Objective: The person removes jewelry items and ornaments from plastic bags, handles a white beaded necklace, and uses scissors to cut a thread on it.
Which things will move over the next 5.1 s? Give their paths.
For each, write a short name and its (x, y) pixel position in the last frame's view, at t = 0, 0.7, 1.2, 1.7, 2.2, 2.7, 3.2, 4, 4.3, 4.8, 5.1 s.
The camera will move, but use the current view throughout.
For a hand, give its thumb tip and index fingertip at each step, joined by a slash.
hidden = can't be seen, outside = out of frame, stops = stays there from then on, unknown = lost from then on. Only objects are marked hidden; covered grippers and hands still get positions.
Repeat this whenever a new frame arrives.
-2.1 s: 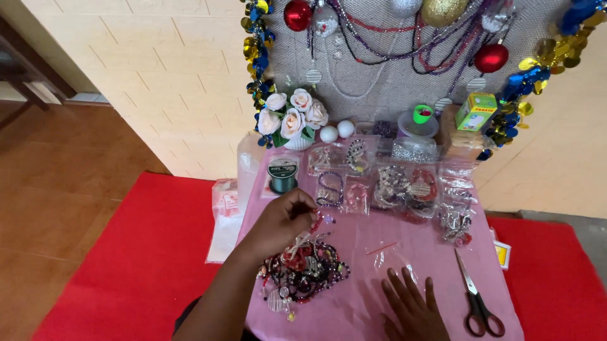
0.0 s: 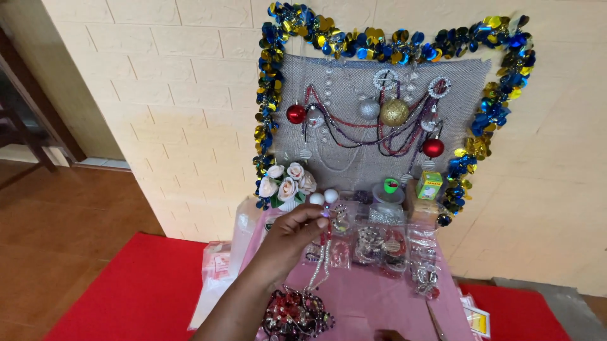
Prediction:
white and red beaded necklace: (323, 254) (337, 322) (338, 320) (349, 334) (387, 338) outside outside (388, 331) (389, 334) (384, 329) (376, 330)
small clear zip bag: (356, 329) (381, 305) (373, 293) (343, 272) (370, 333) outside (358, 337) (367, 335) stops
left hand: (325, 223)/(330, 217) (350, 291)/(349, 296) (359, 299)/(349, 301) (348, 287)/(340, 295) outside/(368, 323) outside/(384, 311) outside/(359, 310) outside/(360, 309) outside/(360, 308) outside/(367, 314) outside/(368, 317)
right hand: (382, 333)/(378, 321) (416, 302)/(407, 293) (386, 321)/(382, 304) outside/(359, 322) (378, 331)/(376, 340) (387, 330)/(380, 339) (395, 321)/(384, 324) (397, 310)/(381, 313) (395, 311)/(379, 314) (394, 308)/(379, 305) (381, 319)/(368, 314)

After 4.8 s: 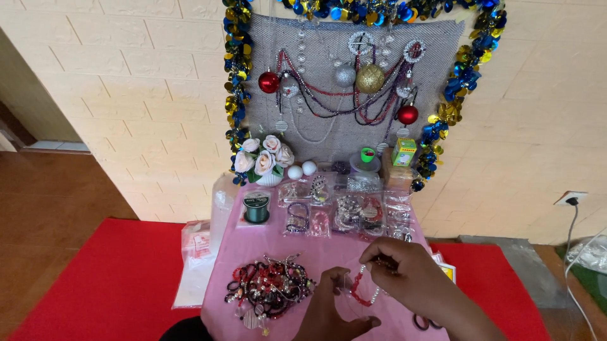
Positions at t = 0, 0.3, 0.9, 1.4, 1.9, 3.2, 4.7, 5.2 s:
white and red beaded necklace: (365, 287) (358, 289) (358, 292) (362, 307) (350, 298) (359, 310) (366, 289) (363, 296)
small clear zip bag: (351, 296) (351, 294) (355, 302) (361, 306) (346, 298) (355, 306) stops
left hand: (379, 319)/(348, 276) (380, 313)/(350, 278) (358, 285)/(368, 289) (367, 293)/(365, 300) (355, 282)/(353, 289) (363, 294)/(369, 289) (366, 297)/(372, 292) (363, 290)/(370, 286)
right hand: (374, 267)/(360, 265) (362, 278)/(349, 275) (369, 278)/(362, 274) (370, 276)/(359, 274) (374, 290)/(367, 289) (360, 286)/(357, 287) (385, 257)/(375, 262) (385, 265)/(374, 271)

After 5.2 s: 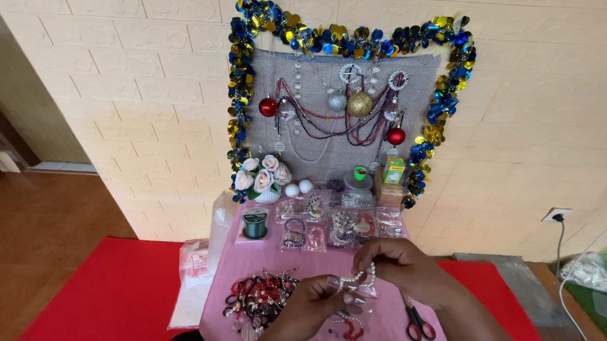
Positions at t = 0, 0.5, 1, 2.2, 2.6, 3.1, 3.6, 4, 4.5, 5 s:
small clear zip bag: (349, 311) (347, 308) (345, 306) (347, 301) (349, 304) (349, 300) (347, 296) (348, 294) (353, 287) (353, 293)
left hand: (352, 293)/(360, 290) (348, 292)/(353, 287) (349, 290)/(355, 284) (358, 299)/(357, 280) (358, 294)/(364, 286) (354, 286)/(359, 277) (350, 276)/(356, 270) (352, 274)/(359, 264) (354, 289)/(358, 271) (358, 297)/(361, 268)
right hand: (371, 267)/(361, 272) (379, 256)/(355, 263) (360, 279)/(352, 278) (362, 282)/(348, 282) (357, 280)/(352, 280) (357, 276)/(352, 275) (363, 275)/(353, 271) (361, 281)/(356, 282) (369, 266)/(363, 264) (371, 271)/(364, 273)

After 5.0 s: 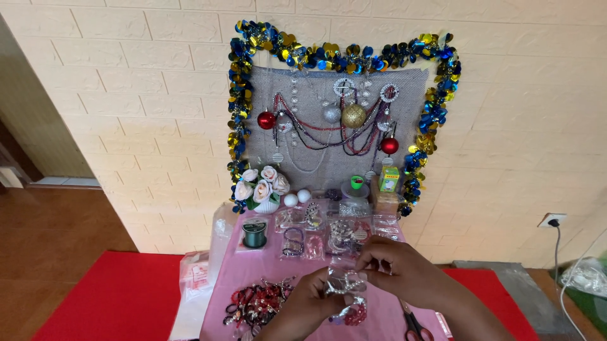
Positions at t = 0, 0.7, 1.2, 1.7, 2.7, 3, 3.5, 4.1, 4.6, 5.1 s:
white and red beaded necklace: (350, 299) (347, 294) (350, 297) (353, 296) (351, 296) (352, 296) (352, 289) (348, 279) (353, 276) (356, 288)
small clear zip bag: (347, 294) (345, 286) (348, 288) (350, 285) (348, 285) (348, 285) (350, 281) (349, 271) (353, 268) (355, 279)
left hand: (352, 298)/(354, 271) (345, 267)/(356, 265) (348, 268)/(359, 262) (354, 274)/(357, 270) (362, 275)/(363, 266) (365, 275)/(364, 269) (353, 269)/(353, 263) (338, 254)/(339, 251) (339, 252)/(342, 249) (355, 261)/(356, 254)
right hand: (363, 272)/(357, 275) (361, 272)/(356, 269) (362, 273)/(345, 271) (367, 270)/(353, 250) (365, 273)/(363, 272) (365, 274)/(362, 276) (371, 269)/(370, 273) (374, 259)/(371, 261) (377, 254)/(378, 257) (372, 260)/(370, 263)

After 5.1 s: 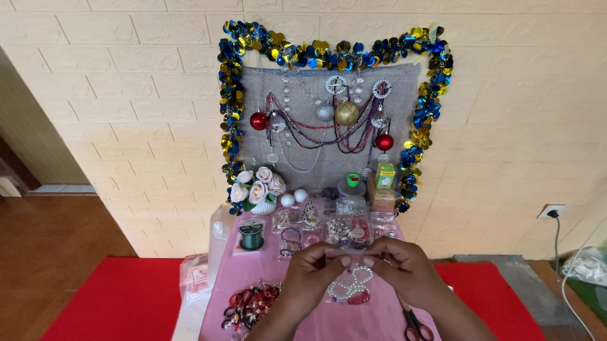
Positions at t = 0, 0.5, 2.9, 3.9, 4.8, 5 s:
white and red beaded necklace: (350, 287) (355, 274) (311, 240) stops
small clear zip bag: (349, 278) (352, 267) (311, 240) stops
spool of green thread: (250, 235) (250, 235) (250, 235) (229, 206) (170, 231) (174, 230)
left hand: (348, 260)/(349, 253) (351, 279)/(324, 289) (307, 290)/(313, 288) (225, 205)/(219, 200) (156, 227)/(159, 219) (162, 225)/(161, 220)
right hand: (366, 259)/(364, 262) (370, 263)/(366, 249) (324, 276)/(325, 276) (325, 278)/(324, 280) (255, 254)/(248, 250) (251, 265)/(253, 256)

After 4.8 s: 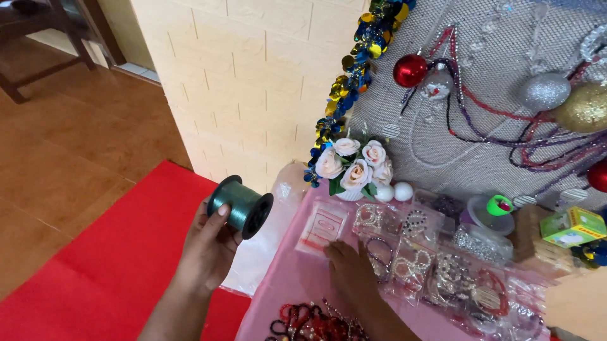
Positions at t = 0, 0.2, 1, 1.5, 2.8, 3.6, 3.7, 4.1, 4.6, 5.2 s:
spool of green thread: (240, 207) (246, 205) (339, 208) stops
pack of zip bags with red label: (322, 230) (323, 252) (349, 280) (359, 283) hidden outside outside outside outside outside
left hand: (226, 207)/(230, 186) (234, 206)/(233, 190) (352, 219)/(337, 200) (327, 251)/(310, 278) outside outside outside outside outside outside
right hand: (333, 261)/(325, 249) (330, 285)/(333, 267) (339, 319)/(342, 304) (353, 306)/(345, 292) outside outside outside outside outside outside

